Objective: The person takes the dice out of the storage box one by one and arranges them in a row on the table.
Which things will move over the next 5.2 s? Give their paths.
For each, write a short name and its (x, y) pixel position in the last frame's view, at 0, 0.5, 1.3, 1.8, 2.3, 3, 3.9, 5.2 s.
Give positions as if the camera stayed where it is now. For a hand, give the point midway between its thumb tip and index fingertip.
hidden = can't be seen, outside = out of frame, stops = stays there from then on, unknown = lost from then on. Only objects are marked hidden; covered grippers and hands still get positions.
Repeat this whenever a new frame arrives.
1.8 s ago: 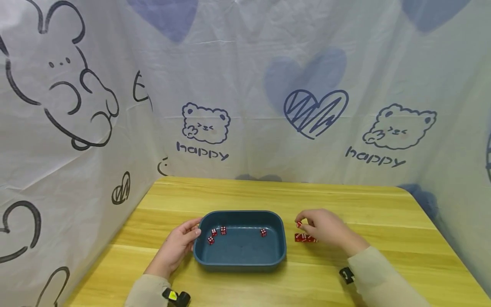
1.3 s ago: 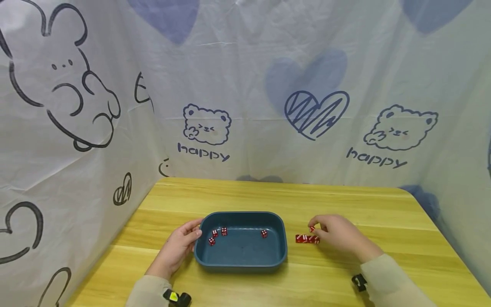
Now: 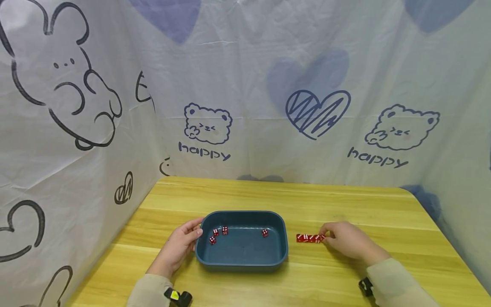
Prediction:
red die with white pips: (265, 232) (265, 232) (265, 232) (265, 232) (265, 232) (265, 232) hidden (248, 239)
right hand: (315, 234) (315, 235) (314, 234) (308, 224) (290, 221) (260, 221) (244, 230) (241, 234)

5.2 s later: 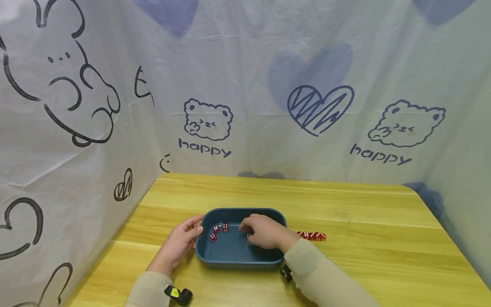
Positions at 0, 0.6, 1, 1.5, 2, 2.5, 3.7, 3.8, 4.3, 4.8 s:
red die with white pips: (249, 237) (249, 237) (248, 237) (249, 238) (246, 236) (246, 230) (263, 222) (267, 220) (278, 218) (292, 217)
right hand: (242, 231) (248, 234) (247, 235) (246, 235) (244, 232) (244, 226) (260, 219) (263, 217) (273, 214) (286, 214)

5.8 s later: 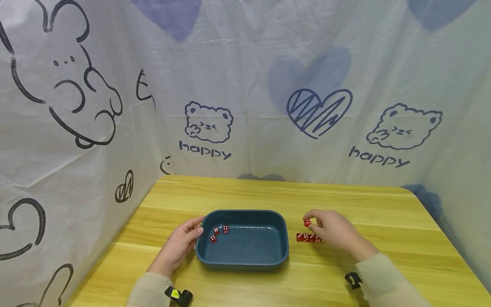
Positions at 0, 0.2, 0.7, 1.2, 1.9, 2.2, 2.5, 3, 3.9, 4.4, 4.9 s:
red die with white pips: (307, 223) (311, 224) (315, 227) (320, 229) (324, 230) (325, 233) (326, 235) stops
right hand: (301, 219) (304, 220) (309, 223) (313, 225) (317, 227) (318, 228) (319, 231) stops

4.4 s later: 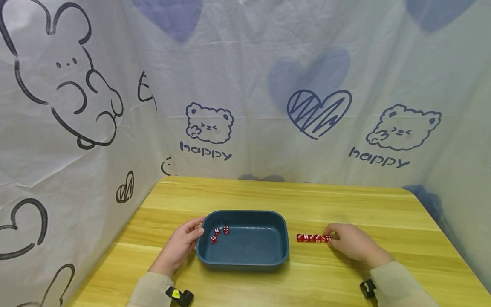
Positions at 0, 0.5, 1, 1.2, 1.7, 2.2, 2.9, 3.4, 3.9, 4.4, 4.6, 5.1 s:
right hand: (319, 235) (317, 233) (314, 229) (313, 228) (308, 224) (300, 222) (286, 219) (273, 218) (259, 216) (248, 215) (244, 215) (233, 214)

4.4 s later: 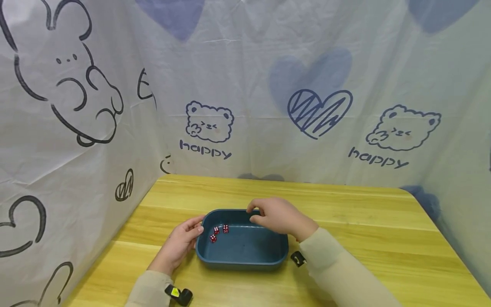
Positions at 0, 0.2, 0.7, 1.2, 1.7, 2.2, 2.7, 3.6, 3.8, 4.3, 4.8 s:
right hand: (247, 214) (243, 214) (232, 213) (226, 220) (224, 224) (224, 226) (226, 230) (227, 233) (225, 232) (224, 230) (225, 226)

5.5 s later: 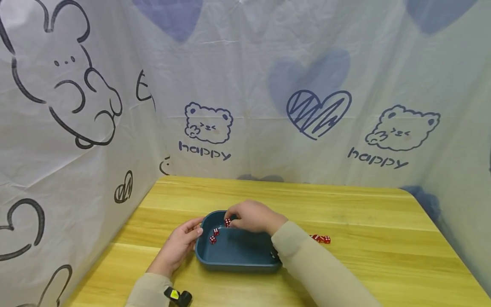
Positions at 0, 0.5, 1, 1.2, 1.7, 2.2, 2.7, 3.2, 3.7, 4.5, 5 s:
red die with white pips: (228, 222) (231, 215) (240, 213) (246, 213) (259, 211) (274, 213) (287, 215) (298, 216) (312, 220) (331, 232) (334, 237)
right hand: (227, 220) (229, 214) (238, 211) (243, 210) (255, 210) (269, 212) (283, 212) (294, 214) (306, 218) (323, 227) (326, 233)

